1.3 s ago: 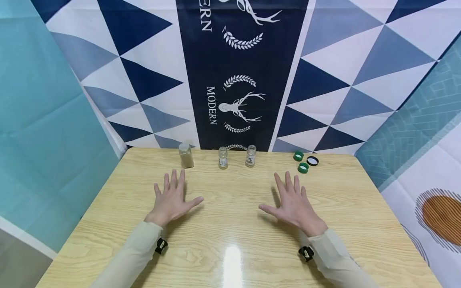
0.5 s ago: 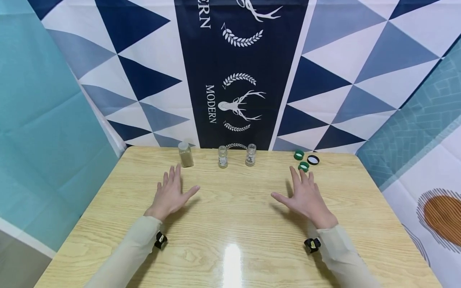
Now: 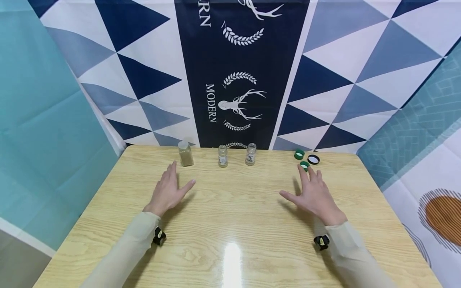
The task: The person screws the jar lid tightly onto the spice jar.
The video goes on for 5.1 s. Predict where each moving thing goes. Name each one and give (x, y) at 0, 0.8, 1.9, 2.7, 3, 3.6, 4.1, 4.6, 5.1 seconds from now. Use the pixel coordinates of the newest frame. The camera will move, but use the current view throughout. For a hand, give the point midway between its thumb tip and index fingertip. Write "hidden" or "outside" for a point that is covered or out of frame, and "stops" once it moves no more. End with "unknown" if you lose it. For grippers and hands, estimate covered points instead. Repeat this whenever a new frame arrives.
left hand: (192, 170) (190, 164) (187, 160) (187, 152) (188, 151) (191, 149) (194, 150) (195, 151) (196, 154)
right hand: (299, 178) (309, 173) (327, 166) (331, 160) (330, 160) (327, 159) (326, 159) (322, 160) (321, 158)

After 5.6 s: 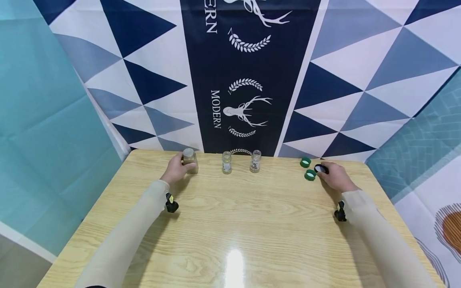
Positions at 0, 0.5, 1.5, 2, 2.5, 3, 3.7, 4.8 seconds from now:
square glass spice jar: (190, 161) (190, 163) (193, 170) (193, 172) (194, 175) (195, 177) (195, 179) (196, 184)
black jar lid with white liner: (321, 169) (324, 172) (324, 177) (323, 180) (321, 183) (320, 186) (320, 187) (317, 189)
left hand: (200, 160) (199, 162) (200, 171) (202, 173) (202, 177) (203, 179) (203, 182) (205, 186)
right hand: (327, 168) (329, 172) (329, 178) (328, 180) (325, 185) (324, 187) (324, 188) (321, 189)

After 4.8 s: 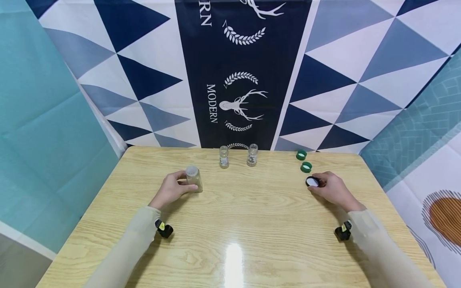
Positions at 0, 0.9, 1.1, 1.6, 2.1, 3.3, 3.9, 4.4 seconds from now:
square glass spice jar: (194, 179) (196, 181) (196, 182) (197, 183) (199, 185) (202, 188) (206, 189) (207, 189)
black jar lid with white liner: (313, 182) (311, 182) (311, 183) (310, 184) (306, 184) (296, 188) (292, 189) (288, 189)
left hand: (202, 181) (204, 183) (205, 184) (206, 184) (207, 186) (210, 191) (215, 193) (216, 193)
right hand: (317, 182) (315, 182) (315, 182) (316, 184) (312, 184) (301, 189) (298, 189) (293, 189)

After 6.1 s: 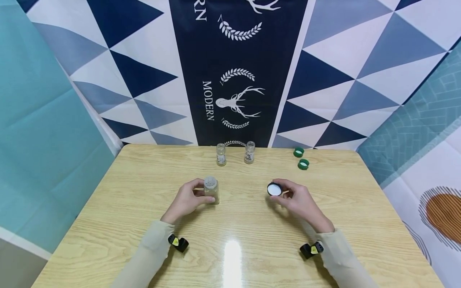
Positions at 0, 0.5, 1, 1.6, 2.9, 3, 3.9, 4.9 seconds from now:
square glass spice jar: (211, 190) (213, 190) (214, 190) (215, 192) (219, 193) stops

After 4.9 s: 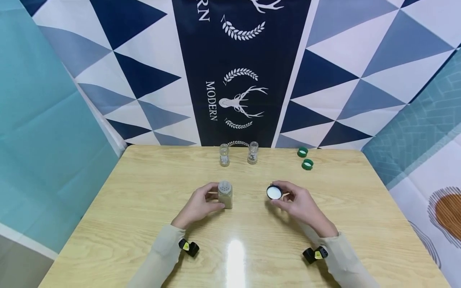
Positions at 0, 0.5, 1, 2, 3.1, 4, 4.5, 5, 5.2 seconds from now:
square glass spice jar: (225, 194) (226, 196) (227, 197) (230, 199) (232, 198) stops
black jar lid with white liner: (274, 192) (273, 193) (272, 193) (264, 190) (260, 188) (257, 191) stops
right hand: (279, 193) (278, 195) (279, 195) (270, 191) (266, 190) (263, 192) stops

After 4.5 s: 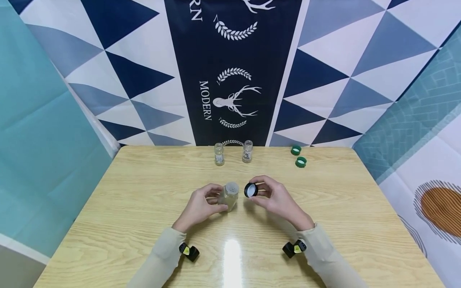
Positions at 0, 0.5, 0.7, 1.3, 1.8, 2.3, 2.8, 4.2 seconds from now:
black jar lid with white liner: (251, 190) (250, 190) (249, 191) (247, 191) (247, 190) (246, 191) (243, 192) (241, 194)
right hand: (257, 191) (257, 192) (256, 192) (254, 192) (252, 191) (252, 192) (250, 193) (249, 198)

